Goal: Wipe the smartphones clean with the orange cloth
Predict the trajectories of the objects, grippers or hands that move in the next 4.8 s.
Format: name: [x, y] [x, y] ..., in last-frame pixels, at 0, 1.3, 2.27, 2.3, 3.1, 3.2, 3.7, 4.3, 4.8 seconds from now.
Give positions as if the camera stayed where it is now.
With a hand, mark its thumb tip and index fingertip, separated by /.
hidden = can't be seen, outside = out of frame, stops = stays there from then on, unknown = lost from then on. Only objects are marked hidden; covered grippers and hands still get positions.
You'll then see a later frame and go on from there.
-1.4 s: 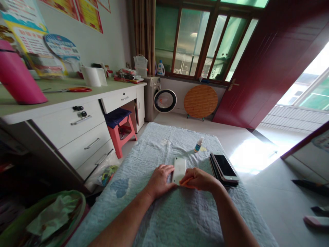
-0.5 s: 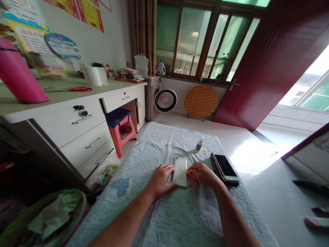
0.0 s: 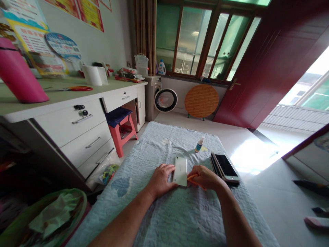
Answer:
orange cloth: [192, 178] [188, 172] [185, 165] [184, 165] [185, 163] [186, 161] [186, 165] [181, 165] [181, 160]
right hand: [191, 181]/[188, 185] [188, 176]/[184, 174] [184, 165]/[181, 167] [183, 165]/[180, 167] [184, 161]/[183, 161] [185, 161]/[183, 160] [187, 166]/[184, 169] [180, 165]/[178, 169] [182, 159]/[179, 163]

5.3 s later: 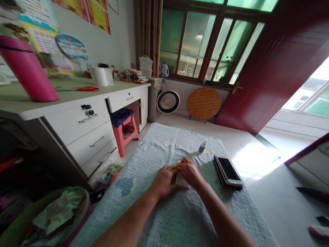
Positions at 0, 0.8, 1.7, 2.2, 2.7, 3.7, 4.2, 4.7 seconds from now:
small white smartphone: [182, 176] [183, 178] [182, 175] [183, 169] [182, 173] stops
orange cloth: [179, 166] [178, 166] hidden hidden [181, 172] [184, 175] [186, 171] [195, 172]
left hand: [183, 189]/[183, 171] [184, 189]/[180, 170] [182, 187]/[177, 163] [182, 187]/[181, 172] [183, 187]/[181, 168] [183, 188]/[181, 171] stops
right hand: [179, 166]/[178, 172] [179, 165]/[177, 170] [177, 174]/[177, 178] [179, 179]/[175, 180] [182, 172]/[179, 176] [184, 176]/[181, 181] [186, 173]/[183, 177] [195, 172]/[191, 176]

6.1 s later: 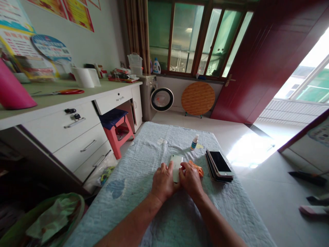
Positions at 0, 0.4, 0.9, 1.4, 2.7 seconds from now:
small white smartphone: [176, 168] [176, 167] [176, 162] [184, 156] [219, 160]
left hand: [180, 180]/[173, 164] [178, 177]/[171, 166] [181, 179]/[177, 159] [184, 188]/[183, 166] [181, 189]/[185, 175]
right hand: [182, 170]/[179, 167] [179, 168]/[183, 160] [179, 165]/[176, 155] [182, 162]/[187, 152] [213, 160]/[222, 157]

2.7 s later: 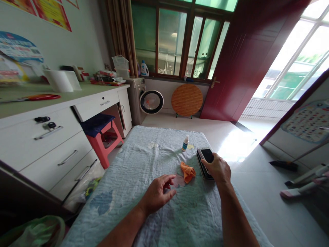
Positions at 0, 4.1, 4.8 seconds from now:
small white smartphone: [209, 158] [137, 159] [137, 158]
stack of smartphones: [206, 166] [136, 164] [136, 164]
left hand: [174, 192]/[178, 178] [139, 159]/[138, 161] [139, 158]/[139, 161]
right hand: [203, 159]/[212, 155] [193, 160]/[195, 154] [194, 158]/[194, 153]

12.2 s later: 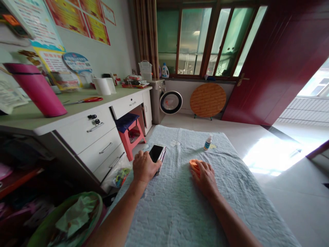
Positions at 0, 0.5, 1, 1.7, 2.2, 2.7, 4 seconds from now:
small white smartphone: [155, 155] [177, 162] [184, 168] [187, 173] [187, 173] [188, 173] [190, 172]
left hand: [158, 159]/[151, 156] [178, 170]/[172, 161] [186, 175]/[179, 169] [193, 189]/[183, 167] [190, 187]/[182, 167] [192, 187]/[184, 169] [192, 184]/[187, 167]
right hand: [193, 170]/[193, 164] [200, 167]/[199, 168] [200, 173]/[196, 170] [196, 164]/[194, 166] [190, 172]/[184, 168] [190, 170]/[187, 174] [192, 168]/[189, 170]

